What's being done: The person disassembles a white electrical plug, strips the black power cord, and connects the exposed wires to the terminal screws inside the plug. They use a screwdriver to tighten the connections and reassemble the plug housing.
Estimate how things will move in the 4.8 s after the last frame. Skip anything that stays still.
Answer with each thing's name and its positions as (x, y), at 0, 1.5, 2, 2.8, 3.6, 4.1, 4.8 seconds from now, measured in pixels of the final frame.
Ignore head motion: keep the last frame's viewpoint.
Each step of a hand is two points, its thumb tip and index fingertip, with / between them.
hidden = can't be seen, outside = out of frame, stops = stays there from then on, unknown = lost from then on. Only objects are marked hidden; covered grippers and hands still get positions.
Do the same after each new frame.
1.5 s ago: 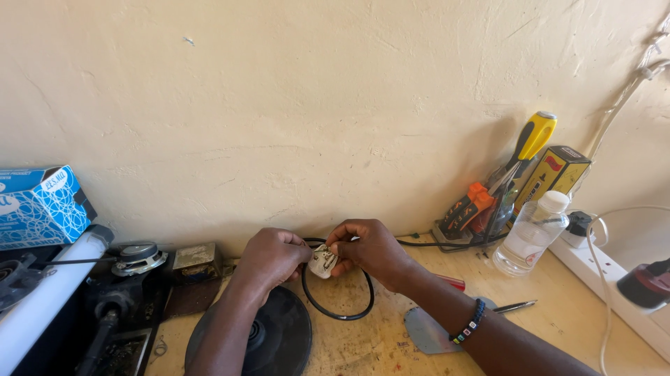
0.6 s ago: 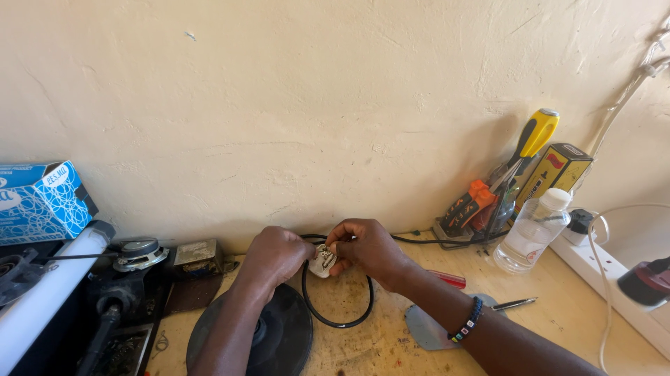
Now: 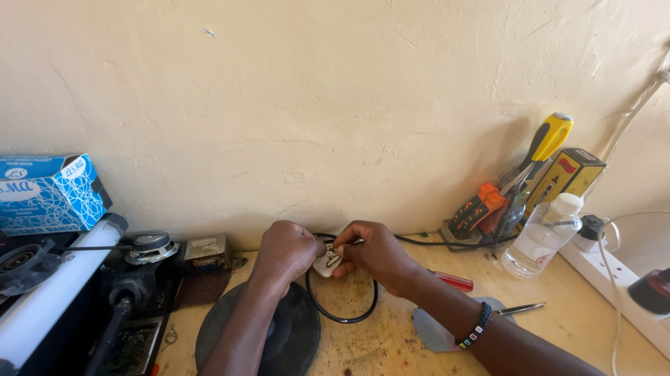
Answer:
open white electrical plug: (327, 261) (324, 258) (323, 257) (325, 258) (326, 258) (319, 257) (308, 252)
red-handled screwdriver: (433, 275) (433, 275) (433, 275) (433, 275) (433, 275) (433, 275) (381, 215)
left hand: (312, 247)/(318, 254) (313, 255)/(306, 254) (314, 249)/(312, 250) (314, 248)/(318, 247) (320, 244)/(318, 241) (318, 248)/(317, 250) (300, 243)/(303, 242)
right hand: (340, 250)/(332, 245) (336, 250)/(331, 245) (336, 250)/(330, 245) (337, 250)/(331, 246) (333, 251)/(334, 240) (375, 250)/(371, 239) (395, 222)/(386, 210)

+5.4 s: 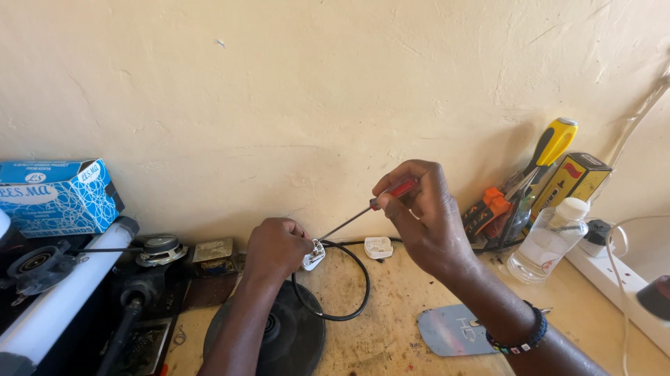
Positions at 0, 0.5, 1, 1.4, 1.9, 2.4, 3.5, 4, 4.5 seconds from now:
red-handled screwdriver: (373, 206) (372, 208) (374, 212) (379, 214) (371, 213) (376, 209) (372, 214) (383, 212) (387, 208)
right hand: (383, 197)/(390, 173) (382, 197)/(390, 176) (376, 192)/(370, 173) (380, 196)/(382, 190) (367, 204)/(369, 177) (374, 198)/(368, 191) (366, 200)/(360, 198) (387, 199)/(376, 197) (389, 198)/(384, 203)

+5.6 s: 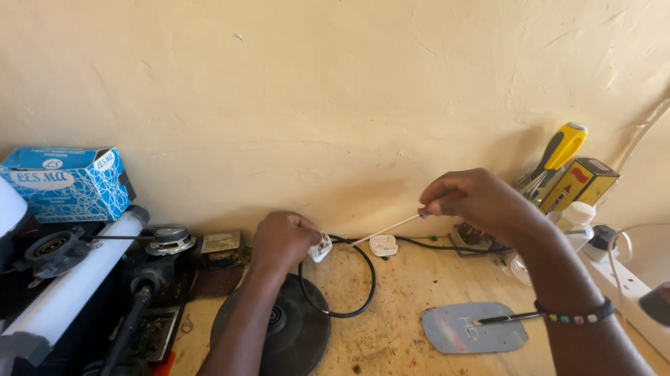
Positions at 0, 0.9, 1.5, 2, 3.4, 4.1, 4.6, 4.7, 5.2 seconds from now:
open white electrical plug: (321, 248) (347, 226) (352, 228) (354, 230) (348, 223) stops
black power cord: (357, 312) (359, 310) (361, 314) (367, 320) (380, 306) (386, 306) (385, 308) (384, 307) (397, 304)
red-handled screwdriver: (421, 213) (460, 273) stops
left hand: (316, 238)/(318, 234) (340, 207)/(340, 208) (333, 208)/(335, 212) (345, 229)/(343, 220) (347, 226)/(344, 207) (351, 226)/(342, 209) (352, 228)/(345, 209) (350, 228)/(344, 209) (350, 222)/(348, 208)
right hand: (430, 209)/(420, 203) (358, 228)/(354, 207) (361, 230)/(357, 209) (360, 231)/(355, 211) (361, 226)/(363, 215) (360, 223)/(351, 216) (366, 222)/(356, 224) (363, 223)/(356, 224) (366, 224)/(359, 220)

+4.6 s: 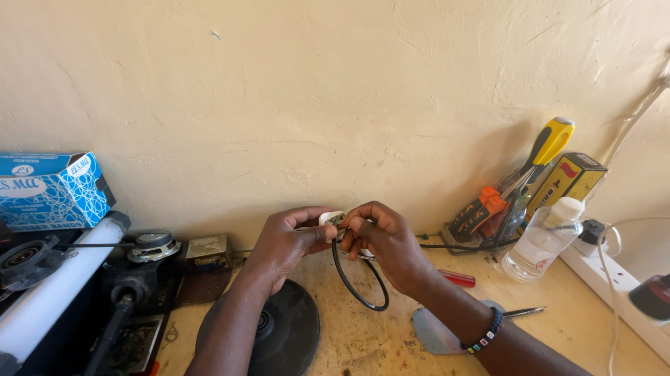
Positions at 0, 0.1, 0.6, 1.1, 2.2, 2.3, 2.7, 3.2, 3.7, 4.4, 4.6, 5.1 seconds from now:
open white electrical plug: (332, 221) (332, 222) (332, 225) (333, 226) (336, 225) (335, 225) (334, 233) (325, 231) (312, 242) (308, 245) (312, 249) (314, 248)
black power cord: (375, 308) (374, 308) (387, 304) (396, 300) (386, 306) (385, 308) (383, 315) (363, 318) (349, 317) (339, 318) (342, 319) (347, 321)
red-handled screwdriver: (444, 274) (444, 274) (444, 274) (444, 274) (444, 274) (444, 274) (444, 274) (444, 274) (433, 278) (375, 235) (373, 206) (361, 202)
left hand: (339, 227)/(333, 208) (338, 227)/(332, 208) (337, 222)/(336, 207) (327, 216)/(332, 212) (331, 220)/(333, 211) (330, 220)/(334, 211) (332, 223)/(335, 215) (331, 242)/(333, 212) (314, 250)/(323, 228) (306, 250)/(315, 229) (310, 253)/(318, 233) (315, 259)/(316, 231)
right hand: (354, 221)/(344, 223) (351, 222)/(344, 223) (354, 223)/(348, 219) (348, 225)/(348, 218) (351, 231)/(347, 226) (350, 231)/(346, 226) (346, 237)/(352, 231) (351, 232)/(351, 228) (430, 280)/(424, 271) (390, 254)/(384, 225) (395, 194)/(398, 172) (385, 187)/(396, 159)

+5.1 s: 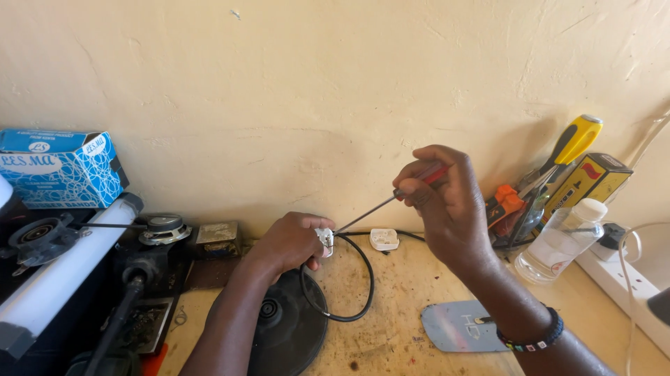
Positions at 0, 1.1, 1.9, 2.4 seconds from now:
right hand: (403, 182)/(416, 153) (413, 171)/(405, 170) (408, 155)/(403, 166) (408, 185)/(403, 169)

